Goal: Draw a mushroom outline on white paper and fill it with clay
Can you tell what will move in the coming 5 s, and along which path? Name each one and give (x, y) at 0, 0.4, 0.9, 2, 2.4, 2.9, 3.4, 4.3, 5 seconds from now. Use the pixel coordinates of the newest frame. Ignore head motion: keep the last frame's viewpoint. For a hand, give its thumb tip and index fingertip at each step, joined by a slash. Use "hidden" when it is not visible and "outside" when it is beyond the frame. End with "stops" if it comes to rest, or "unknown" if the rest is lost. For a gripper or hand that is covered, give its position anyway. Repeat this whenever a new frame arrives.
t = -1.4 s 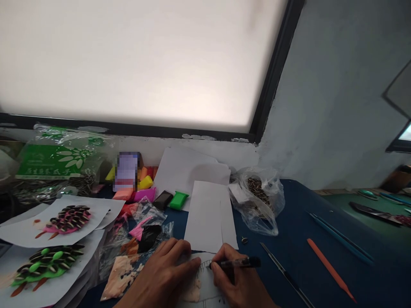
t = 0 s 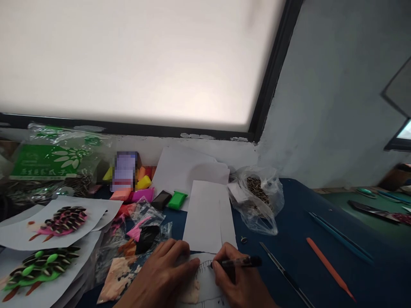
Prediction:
black pen: (236, 264) (236, 264) (239, 261) (239, 262) (243, 258) stops

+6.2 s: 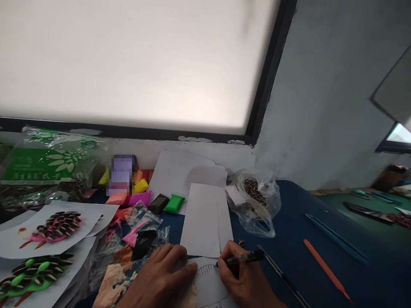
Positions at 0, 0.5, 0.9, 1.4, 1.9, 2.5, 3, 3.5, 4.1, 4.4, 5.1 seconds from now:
black pen: (240, 259) (241, 259) (246, 256) (249, 262) (245, 262) stops
left hand: (187, 270)/(198, 266) (191, 274)/(197, 267) (189, 272)/(198, 267) (191, 274)/(198, 267) (189, 274)/(198, 267) (193, 280)/(198, 267) (187, 273)/(199, 267) (183, 272)/(198, 267) (189, 275)/(198, 267) (196, 283)/(198, 267) (189, 275)/(198, 268)

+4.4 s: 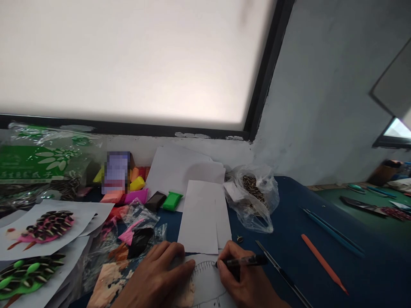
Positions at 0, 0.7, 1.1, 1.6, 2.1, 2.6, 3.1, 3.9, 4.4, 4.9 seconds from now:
black pen: (241, 262) (243, 260) (243, 261) (247, 260) (245, 261) (245, 261) (251, 259) (227, 269) stops
left hand: (193, 280)/(196, 264) (187, 272)/(196, 264) (186, 270)/(196, 264) (192, 276)/(195, 264) (189, 272)/(196, 264) (196, 284)/(195, 265) (180, 266)/(197, 259) stops
right hand: (216, 261)/(223, 269) (218, 259)/(224, 267) (219, 260)/(225, 268) (221, 258)/(228, 266) (220, 259)/(226, 267) (219, 261)/(227, 268) (222, 252)/(228, 264) (198, 271)/(208, 276) (199, 272)/(207, 278) (196, 273)/(204, 277)

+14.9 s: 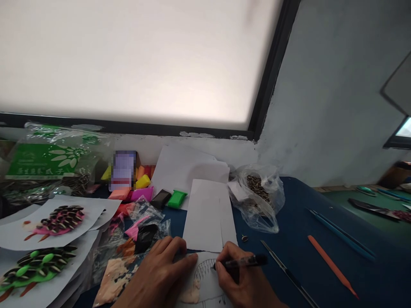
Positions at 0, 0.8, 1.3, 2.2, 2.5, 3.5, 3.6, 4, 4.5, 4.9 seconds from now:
black pen: (241, 263) (241, 263) (245, 258) (244, 260) (243, 260) (242, 262) (242, 262) (250, 256) (245, 258) (244, 260)
right hand: (214, 262)/(221, 270) (215, 266)/(221, 270) (219, 259)/(227, 266) (217, 262)/(225, 268) (216, 262)/(225, 267) (215, 265)/(224, 269) (216, 265)/(224, 269) (221, 258)/(230, 265) (219, 261)/(227, 267) (219, 262)/(227, 268)

